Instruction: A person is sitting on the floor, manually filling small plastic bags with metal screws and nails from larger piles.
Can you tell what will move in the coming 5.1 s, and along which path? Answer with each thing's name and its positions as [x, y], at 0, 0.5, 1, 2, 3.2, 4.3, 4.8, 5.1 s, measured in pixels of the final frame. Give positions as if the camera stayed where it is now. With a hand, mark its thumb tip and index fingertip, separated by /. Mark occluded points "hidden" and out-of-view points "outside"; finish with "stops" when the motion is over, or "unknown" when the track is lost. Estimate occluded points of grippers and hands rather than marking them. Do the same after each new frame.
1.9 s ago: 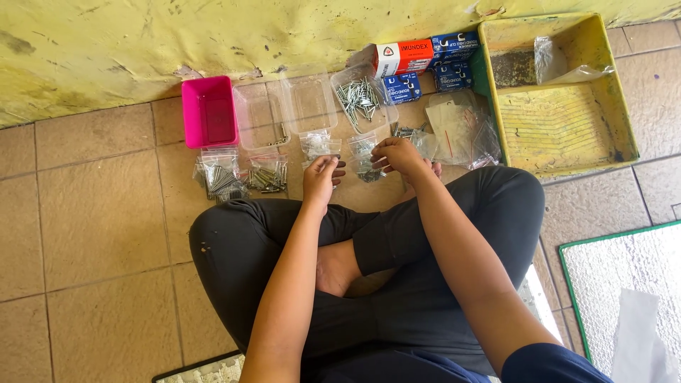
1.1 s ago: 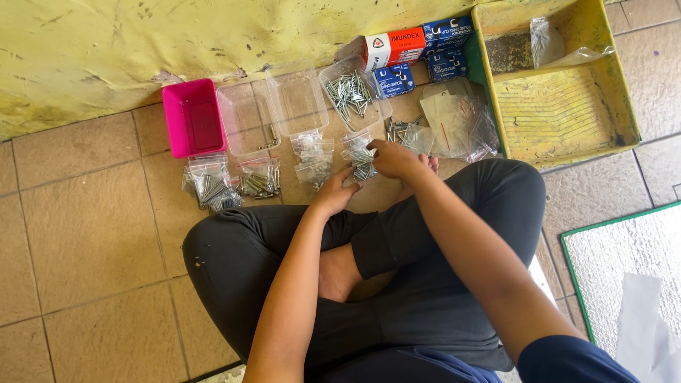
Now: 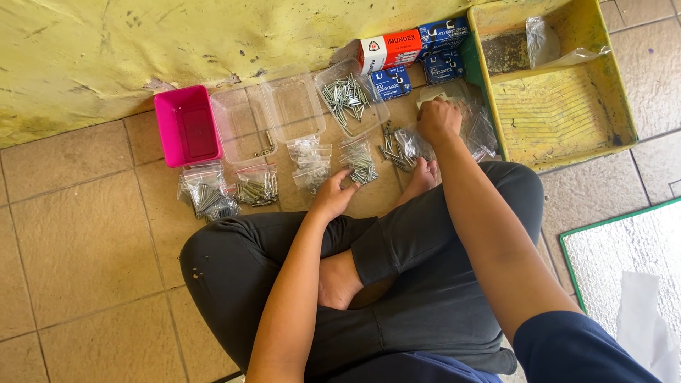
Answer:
small zip bag full of silver screws: [359, 162] [353, 175] stops
small clear zip bag: [436, 104] [378, 119] [348, 151] [331, 159] [331, 170] [334, 168] [339, 171] [339, 173]
left hand: [358, 187]/[352, 174] [352, 174]/[347, 162] [331, 165]/[334, 165] [331, 164]/[326, 168] [335, 167]/[334, 175] [352, 173]/[326, 149] [347, 179]/[334, 158] [347, 181]/[335, 170]
right hand: [421, 117]/[422, 118] [383, 123]/[383, 114] [366, 148]/[367, 141] [340, 160]/[351, 153] [341, 163]/[338, 162] [340, 161]/[337, 162] [337, 182]/[333, 163] [337, 185]/[336, 171]

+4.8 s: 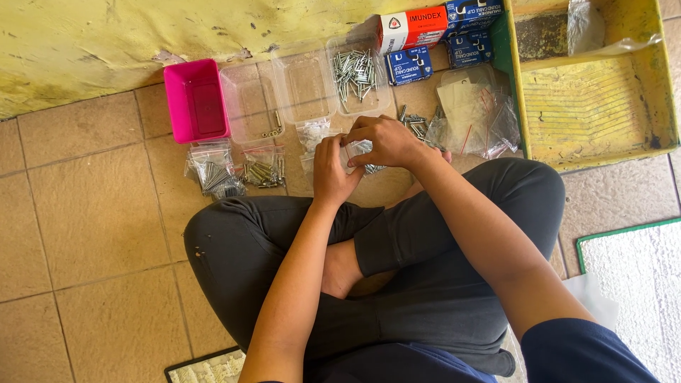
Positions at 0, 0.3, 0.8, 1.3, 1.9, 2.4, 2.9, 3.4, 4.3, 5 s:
small clear zip bag: [353, 155] [353, 157] [348, 156] [347, 153] [341, 150] [342, 149] [343, 149] [323, 135] [315, 136] [320, 144]
left hand: [361, 164]/[348, 141] [361, 167]/[349, 154] [364, 164]/[346, 153] [364, 167]/[343, 138] [359, 156]/[340, 141] [359, 154]/[341, 144] [361, 154]/[343, 144] [338, 135]/[322, 128] [329, 142]/[323, 131] [333, 146]/[327, 138]
right hand: [350, 167]/[348, 146] [350, 170]/[350, 155] [348, 164]/[348, 157] [365, 100]/[360, 93] [361, 96]/[362, 98] [362, 105]/[362, 98] [361, 102]/[365, 101] [312, 121]/[311, 124] [339, 120]/[348, 111] [364, 104]/[366, 105]

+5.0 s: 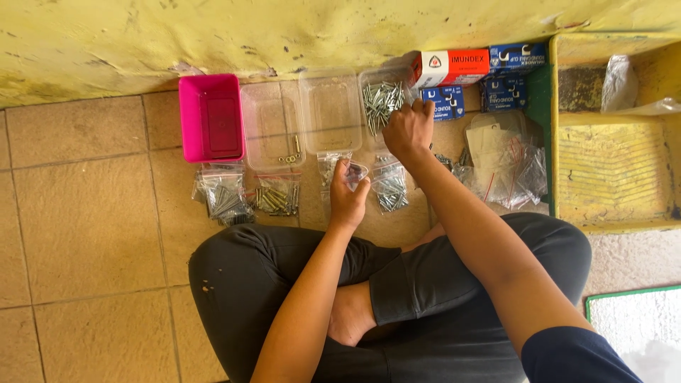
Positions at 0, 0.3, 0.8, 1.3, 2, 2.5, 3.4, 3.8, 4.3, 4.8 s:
right hand: [397, 125]/[399, 124] [393, 126]/[401, 124] [384, 124]/[401, 126] [381, 122]/[385, 123] [360, 144]/[355, 140] [374, 124]/[390, 120] [390, 127]/[395, 126] [359, 157]/[354, 157] [372, 125]/[370, 122] [376, 140]/[384, 138]

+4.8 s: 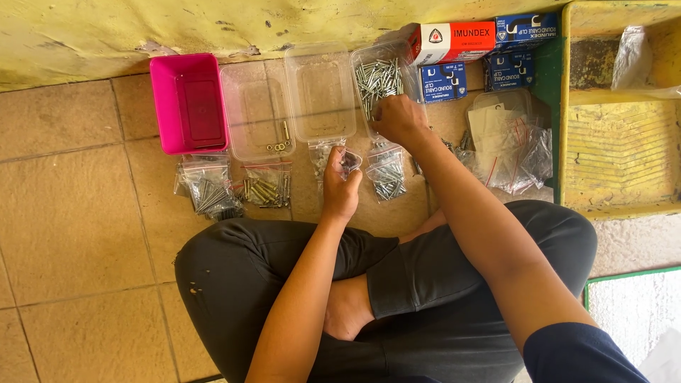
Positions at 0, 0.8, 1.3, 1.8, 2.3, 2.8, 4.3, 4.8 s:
right hand: [371, 125]/[379, 123] [373, 108]/[380, 111] [373, 119]/[373, 112] [362, 174]/[347, 163] [410, 108]/[419, 107] [405, 116]/[407, 121] [380, 112]/[385, 112] [381, 118]/[392, 118]

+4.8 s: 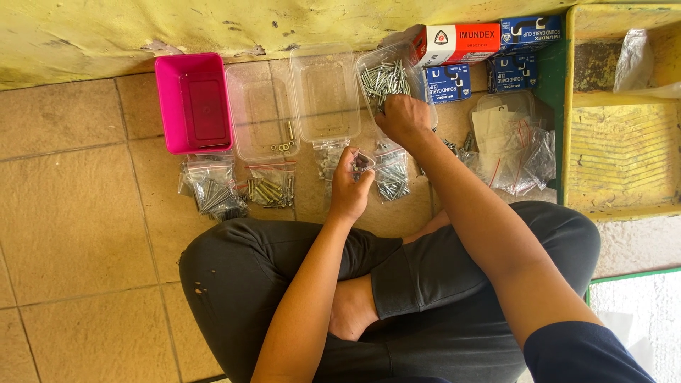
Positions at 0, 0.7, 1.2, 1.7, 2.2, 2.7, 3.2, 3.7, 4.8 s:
right hand: [382, 118]/[394, 118] [369, 122]/[366, 118] [361, 166]/[349, 162] [385, 112]/[382, 108] [381, 120]/[389, 120] [378, 115]/[384, 111] [380, 121]/[384, 108] [379, 115]/[388, 114] [372, 117]/[372, 117]

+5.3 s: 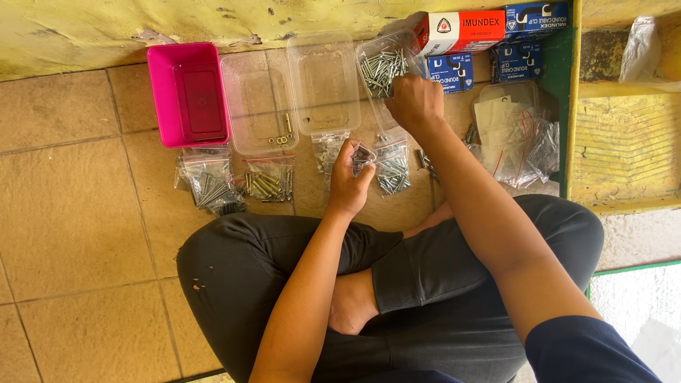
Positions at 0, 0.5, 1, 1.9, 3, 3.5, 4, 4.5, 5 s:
right hand: [389, 100]/[399, 97] [394, 103]/[400, 103] [389, 97]/[396, 102] [366, 139]/[368, 139] [406, 111]/[410, 114] [405, 106]/[409, 108] [413, 81]/[412, 94] [405, 98]/[417, 99] [356, 152]/[358, 148]

